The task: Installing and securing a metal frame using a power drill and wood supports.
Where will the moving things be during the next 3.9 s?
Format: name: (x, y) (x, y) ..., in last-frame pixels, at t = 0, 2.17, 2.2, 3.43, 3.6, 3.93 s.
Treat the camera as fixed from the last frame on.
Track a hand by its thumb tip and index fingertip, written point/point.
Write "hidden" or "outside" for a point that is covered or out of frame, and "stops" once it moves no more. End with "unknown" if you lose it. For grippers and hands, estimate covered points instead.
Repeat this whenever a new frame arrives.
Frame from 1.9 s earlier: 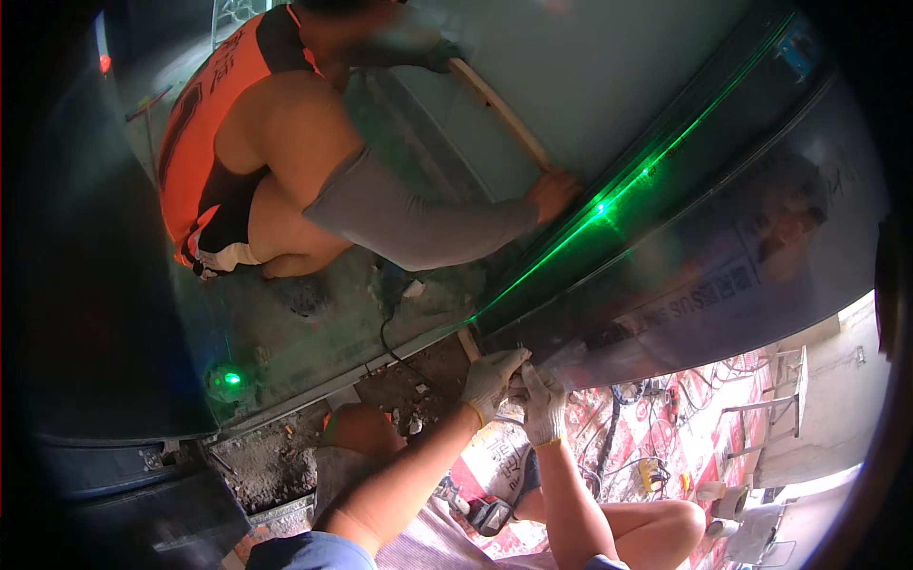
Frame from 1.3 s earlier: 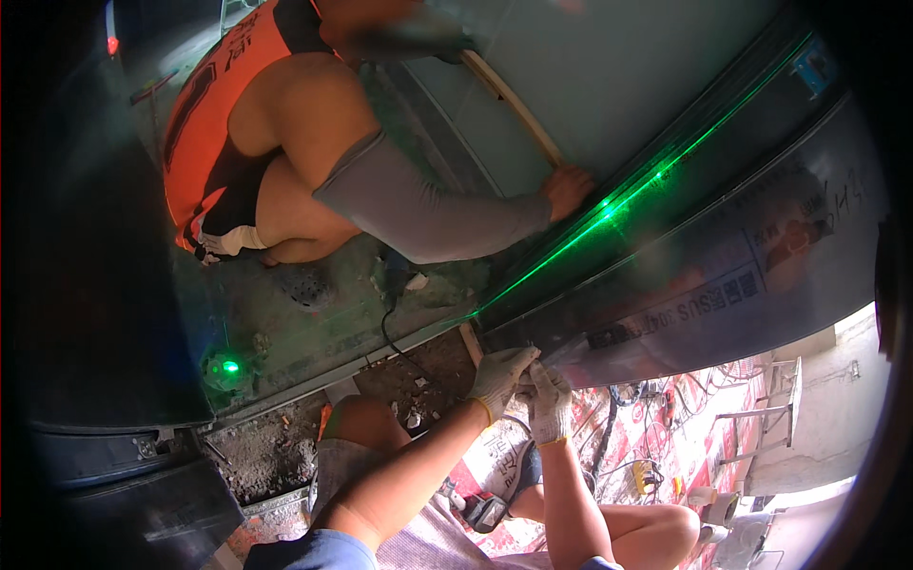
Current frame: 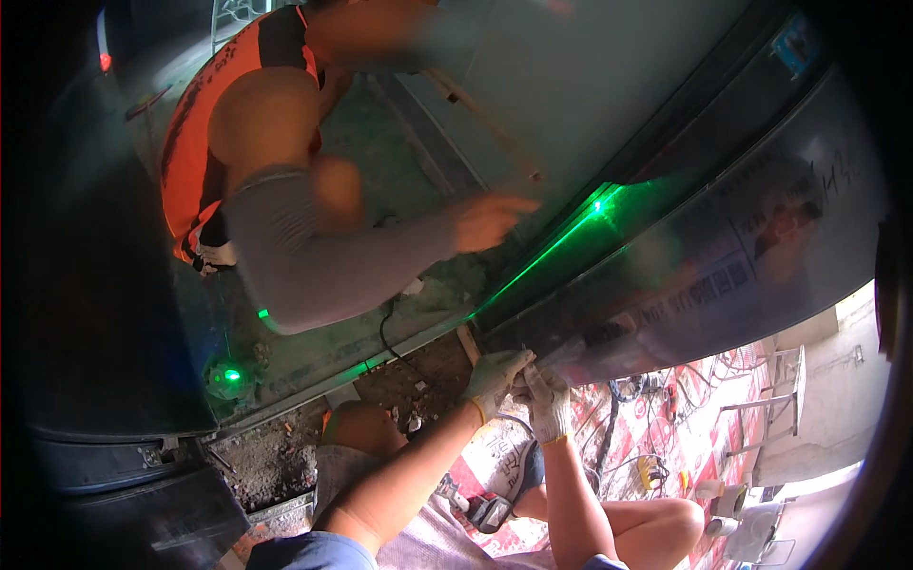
cordless power drill: (474, 506) (441, 483) (445, 482) stops
left hand: (528, 354)/(532, 359) (494, 335)/(496, 332) (490, 332)/(493, 328) (487, 343)/(494, 338) (484, 338)/(488, 339) (481, 338)/(484, 338)
right hand: (534, 367)/(521, 375) (434, 491)/(446, 485) (433, 489)/(446, 482) (440, 491)/(447, 486) (431, 501)/(449, 485) (433, 501)/(450, 485)

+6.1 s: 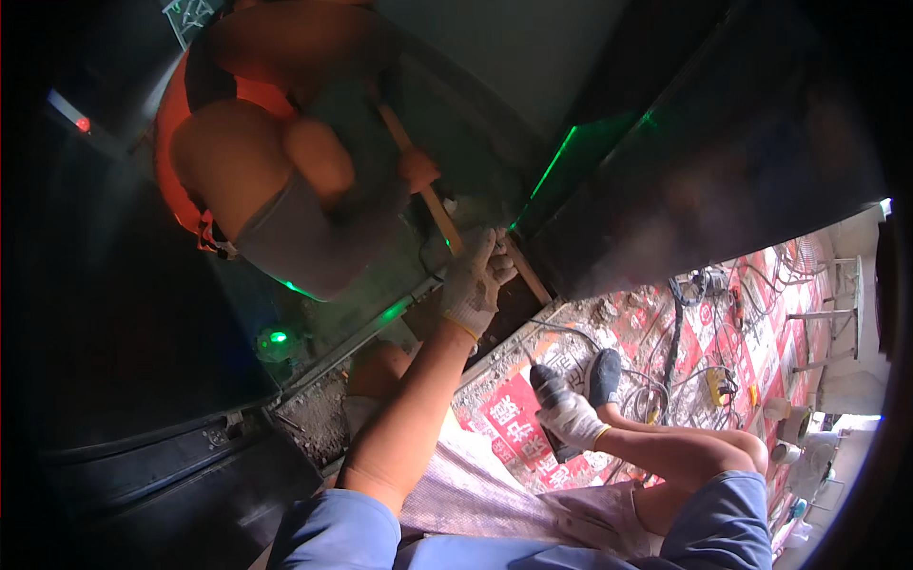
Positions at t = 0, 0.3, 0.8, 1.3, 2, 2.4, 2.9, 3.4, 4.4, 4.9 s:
cordless power drill: (553, 399) (608, 376) (613, 368) (624, 373) (588, 407) (570, 404) (566, 401) (572, 405) (590, 386) (585, 386)
long wooden strip: (421, 178) (421, 178) (421, 178) (421, 178) (421, 178) (421, 178) (421, 178) (421, 178) (421, 178) (440, 355)
left hand: (485, 233)/(494, 233) (502, 244)/(516, 242) (510, 254)/(521, 256) (516, 289)/(521, 289) (542, 380)/(542, 383) (533, 385)/(540, 384) (532, 383)/(534, 384) (532, 382)/(536, 384) (545, 389)/(544, 390) (506, 357)/(533, 358)
right hand: (538, 415)/(534, 378) (584, 394)/(589, 360) (588, 385)/(583, 352) (602, 399)/(598, 374) (581, 418)/(566, 396) (564, 420)/(549, 398) (561, 416)/(543, 395) (571, 419)/(551, 399) (584, 400)/(567, 369) (583, 395)/(565, 367)

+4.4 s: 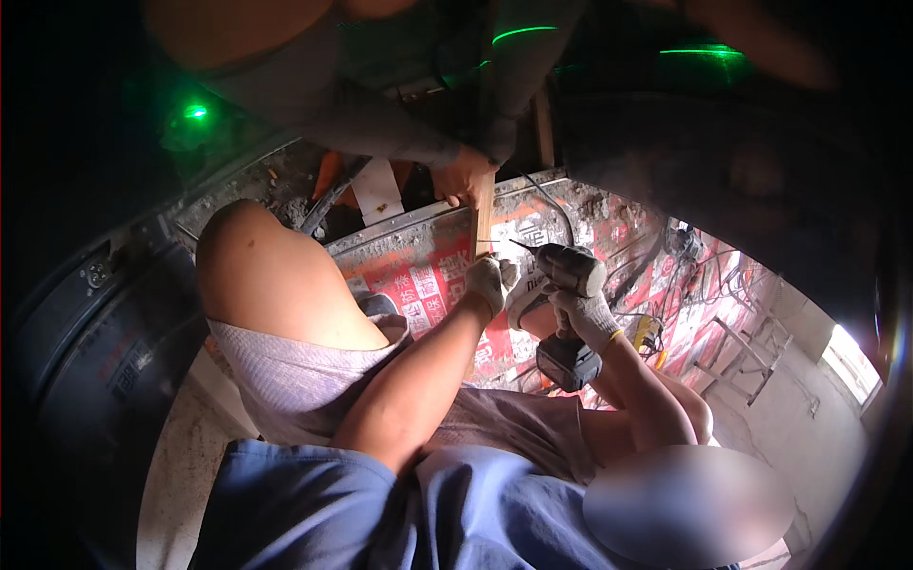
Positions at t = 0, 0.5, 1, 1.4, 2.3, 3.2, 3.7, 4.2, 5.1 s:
cordless power drill: (569, 285) (569, 284) (577, 260) (572, 241) (565, 232) (556, 223) (561, 221) (556, 222) (549, 221)
long wooden strip: (482, 228) (474, 197) (475, 179) (484, 174) stops
left hand: (496, 255)/(497, 256) (476, 205)/(506, 219) (474, 180)/(494, 186) (491, 174)/(495, 188) (495, 184)/(487, 201) (497, 184)/(492, 206) (496, 181)/(491, 207) (510, 202)/(517, 202) (506, 201)/(506, 204)
right hand: (557, 297)/(550, 253) (563, 294)/(554, 252) (559, 271)/(551, 259) (554, 253)/(551, 250) (549, 247)/(541, 225) (547, 245)/(531, 208) (548, 244)/(532, 207) (545, 244)/(533, 210) (545, 239)/(542, 224)

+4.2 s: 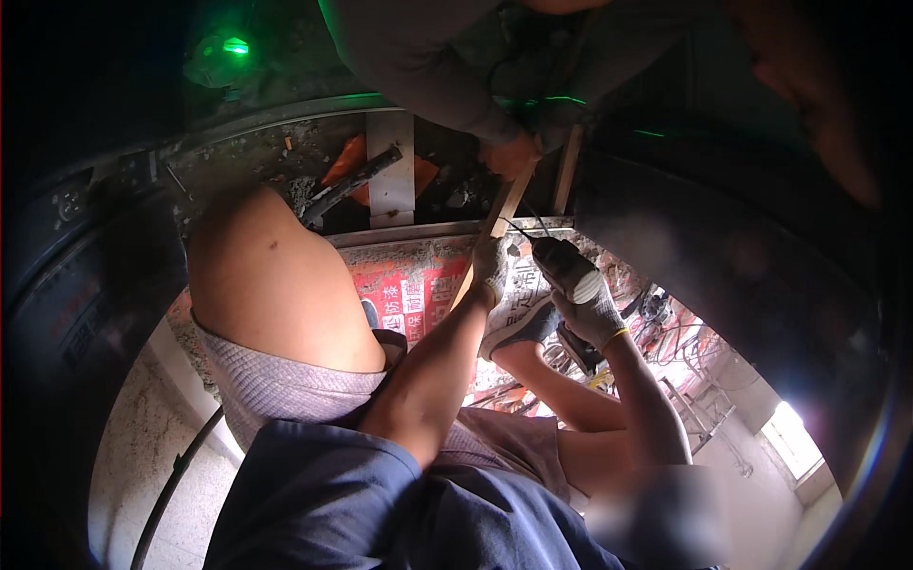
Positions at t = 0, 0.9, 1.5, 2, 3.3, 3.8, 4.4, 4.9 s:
cordless power drill: (569, 275) (560, 271) (558, 271) (555, 270) (548, 259) (564, 253) (659, 331) (644, 346)
long wooden strip: (501, 214) (503, 212) (506, 211) (508, 211) (503, 207) (481, 190) (528, 194) (528, 194)
left hand: (519, 240)/(526, 242) (514, 237)/(515, 241) (511, 235)/(511, 238) (508, 233)/(508, 240) (504, 228)/(504, 239) (520, 233)/(525, 242) (610, 221)/(613, 213) (622, 225)/(628, 226)
right hand: (554, 292)/(550, 258) (552, 287)/(552, 272) (551, 288)/(549, 268) (551, 280)/(550, 266) (543, 276)/(541, 260) (582, 291)/(587, 269) (636, 346)/(638, 324) (622, 358)/(632, 331)

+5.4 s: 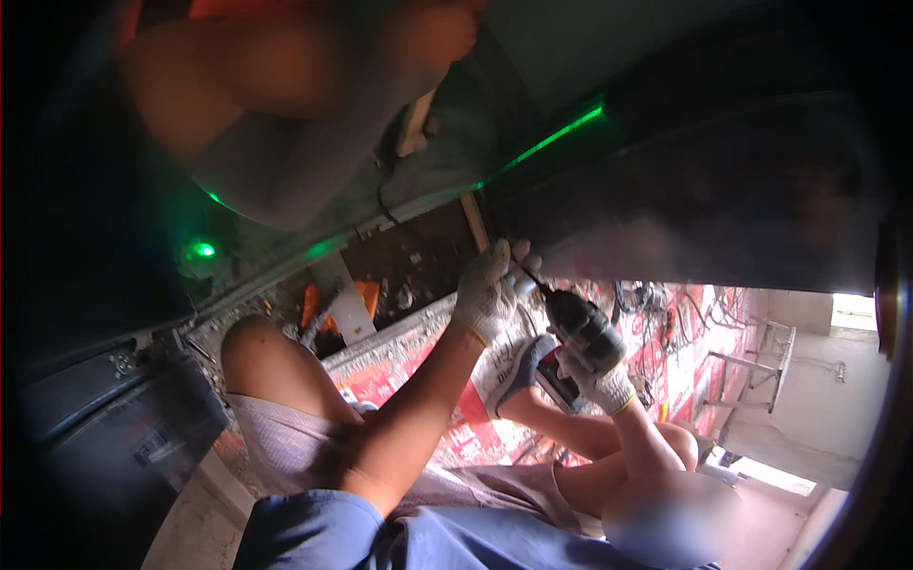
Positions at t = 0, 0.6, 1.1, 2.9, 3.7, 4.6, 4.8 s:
cordless power drill: (582, 336) (560, 366) (533, 435) (519, 310) (515, 311) (519, 318) (511, 318)
long wooden strip: (419, 114) (419, 114) (419, 114) (466, 277) (459, 277) (451, 279) (446, 277)
left hand: (499, 246)/(515, 247) (465, 270)/(486, 293) (437, 319)/(459, 336) (486, 298)/(489, 286) (468, 288)/(473, 279) (456, 291)/(459, 290) (456, 290)/(456, 290)
right hand: (565, 359)/(560, 330) (547, 379)/(533, 345) (519, 419)/(498, 401) (512, 330)/(499, 304) (511, 331)/(498, 314) (512, 340)/(503, 318) (505, 333)/(494, 310)

